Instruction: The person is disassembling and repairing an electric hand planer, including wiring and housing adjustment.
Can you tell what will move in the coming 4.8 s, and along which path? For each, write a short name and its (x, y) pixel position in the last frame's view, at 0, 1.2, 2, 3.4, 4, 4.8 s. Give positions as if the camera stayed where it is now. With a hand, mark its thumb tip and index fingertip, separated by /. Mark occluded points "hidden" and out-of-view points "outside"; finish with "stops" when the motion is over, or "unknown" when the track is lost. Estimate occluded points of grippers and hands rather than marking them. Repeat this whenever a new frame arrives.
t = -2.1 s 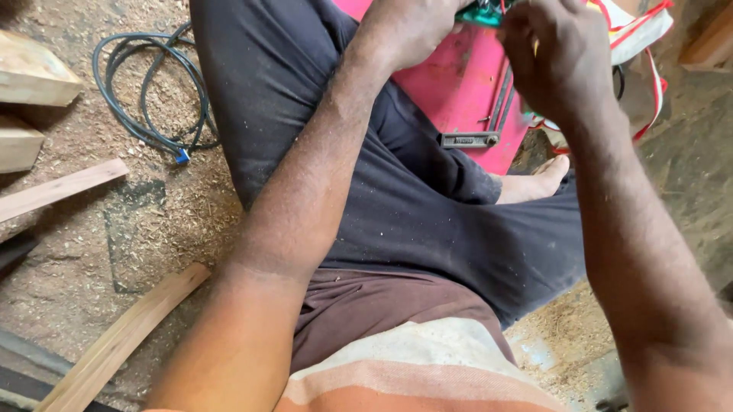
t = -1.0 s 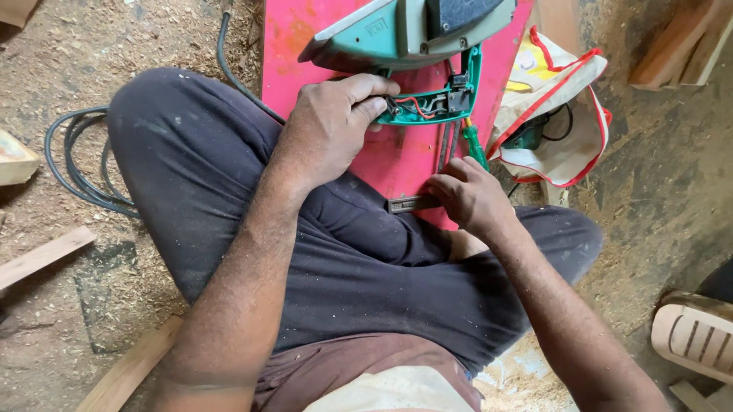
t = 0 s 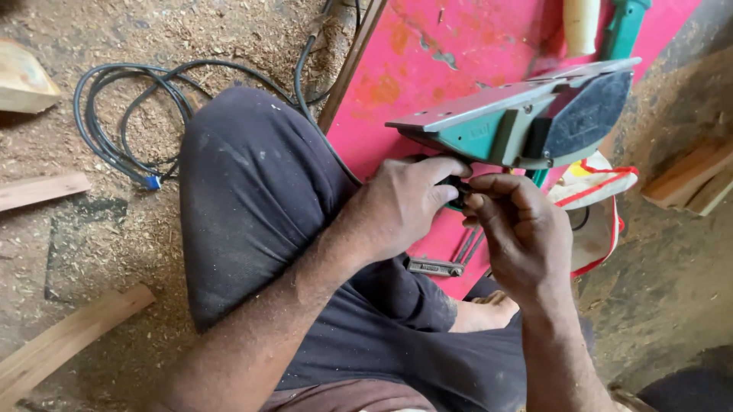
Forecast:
green and grey electric hand planer: (527, 126) (501, 113) (480, 112) (486, 115) (488, 114) (482, 112)
left hand: (455, 188)/(461, 170) (465, 186)/(440, 161) (462, 186)/(439, 146) (460, 178)/(450, 146) (460, 181)/(446, 143) (457, 176)/(441, 147)
right hand: (474, 196)/(473, 187) (463, 175)/(466, 174) (480, 182)/(475, 185) (460, 176)/(455, 176) (468, 175)/(471, 178) (477, 172)/(474, 168)

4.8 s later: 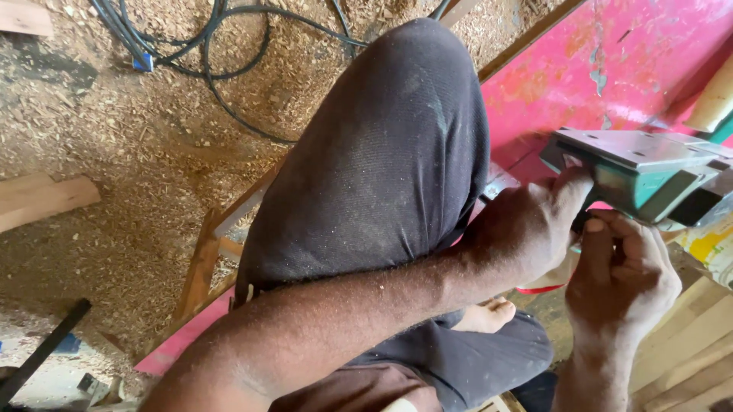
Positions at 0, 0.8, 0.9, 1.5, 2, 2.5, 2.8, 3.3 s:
green and grey electric hand planer: (651, 176) (662, 184) (668, 189) (656, 205) (656, 202) (625, 195) (631, 205) (652, 217)
green-handled screwdriver with yellow shaft: (538, 254) (538, 254) (538, 254) (538, 254) (538, 254) (537, 259) (544, 267) (671, 340)
left hand: (577, 221)/(578, 187) (576, 220)/(583, 193) (576, 221)/(585, 192) (567, 242)/(572, 202) (583, 249)/(598, 210) (571, 240)/(580, 214) (570, 246)/(581, 220) (573, 243)/(588, 215)
right hand: (604, 228)/(601, 221) (588, 215)/(595, 214) (594, 215)/(604, 214) (644, 268)/(622, 265) (568, 268)/(616, 260) (549, 280)/(574, 273) (554, 300)/(567, 297) outside/(727, 400)

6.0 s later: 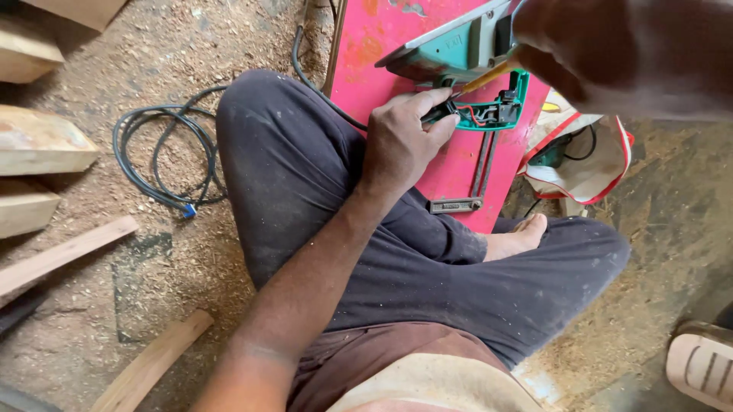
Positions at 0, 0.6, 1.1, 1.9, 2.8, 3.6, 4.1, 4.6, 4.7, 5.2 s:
green and grey electric hand planer: (464, 59) (485, 61) (484, 69) (487, 68) (487, 71) (476, 69) (479, 70) (479, 67) (478, 68) (473, 70)
green-handled screwdriver with yellow shaft: (495, 73) (552, 84) (545, 98) (542, 95) (543, 113) (546, 124) (542, 129) (561, 125) (541, 132) (554, 119)
left hand: (453, 120)/(444, 89) (458, 127)/(457, 101) (459, 128)/(461, 108) (458, 127)/(459, 109) (450, 140)/(436, 91) (451, 134)/(437, 97) (452, 136)/(438, 96) (453, 135)/(439, 98) (452, 136)/(438, 98) (454, 137)/(449, 84)
right hand: (604, 9)/(618, 12) (553, 103)/(575, 80) (548, 106)/(569, 89) (538, 103)/(541, 79) (571, 131)/(584, 94) (580, 128)/(614, 123) (565, 133)/(593, 137) (565, 135)/(602, 130) (570, 134)/(612, 147) (553, 137)/(568, 124)

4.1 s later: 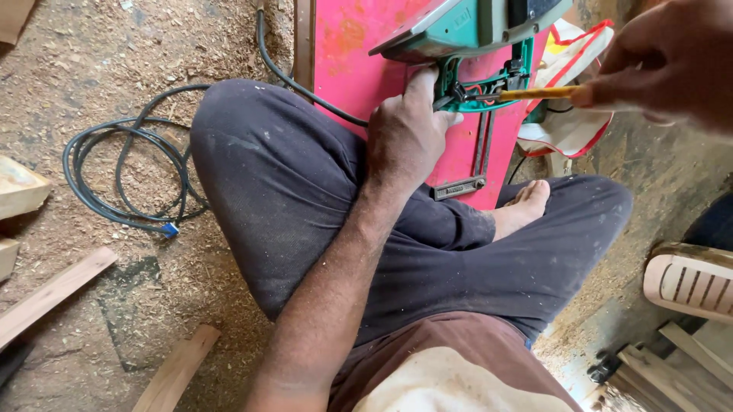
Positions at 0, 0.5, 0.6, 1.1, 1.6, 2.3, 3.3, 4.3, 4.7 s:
green and grey electric hand planer: (481, 34) (481, 30) (482, 31) (481, 37) (475, 48) (470, 45) (476, 33) (610, 50) (649, 35)
green-handled screwdriver with yellow shaft: (555, 93) (579, 85) (558, 95) (580, 82) (581, 79) (541, 78) (542, 61) (600, 127) (605, 86)
left hand: (457, 114)/(437, 71) (458, 112)/(438, 73) (458, 113)/(437, 72) (461, 115)/(452, 58) (461, 117)/(456, 72) (458, 113)/(438, 66) (463, 117)/(441, 68) (486, 112)/(486, 79) (464, 108)/(461, 96)
right hand: (584, 95)/(614, 97) (585, 98)/(625, 87) (589, 96)/(635, 105) (574, 103)/(587, 85) (570, 94)/(582, 74) (567, 96)/(574, 78) (568, 69)/(613, 62) (529, 141)/(534, 141) (541, 84)/(530, 88)

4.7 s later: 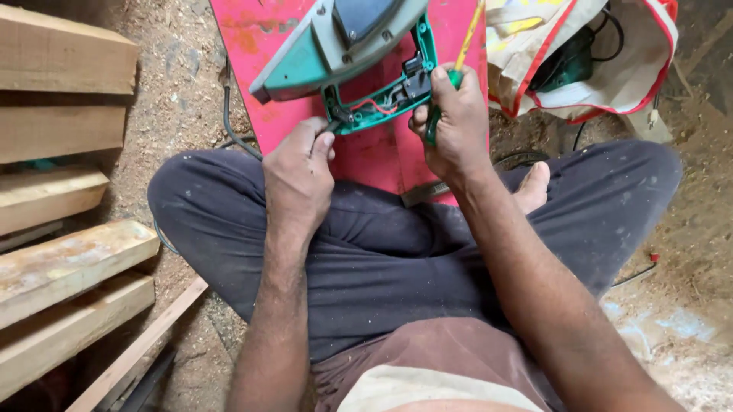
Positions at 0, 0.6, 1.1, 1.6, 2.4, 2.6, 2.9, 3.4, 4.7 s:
green and grey electric hand planer: (349, 48) (357, 43) (376, 5) outside outside outside outside outside (320, 59)
green-handled screwdriver with yellow shaft: (458, 66) (462, 68) (462, 63) (465, 56) (469, 75) (435, 106) (378, 165) stops
green plastic handle cover: hidden hidden hidden hidden outside outside outside outside (391, 130)
left hand: (327, 137)/(324, 126) (331, 131)/(327, 121) (363, 96)/(361, 118) (368, 92)/(369, 90) (362, 72)/(357, 80) (349, 94)/(330, 114) (338, 101)/(294, 33) (366, 109)/(322, 4) (352, 108)/(326, 20)
right hand: (441, 71)/(440, 76) (444, 70)/(443, 74) (427, 81)/(441, 69) (430, 77)/(444, 61) (455, 100)/(465, 86) (435, 113)/(444, 104) outside outside (424, 80)/(473, 29)

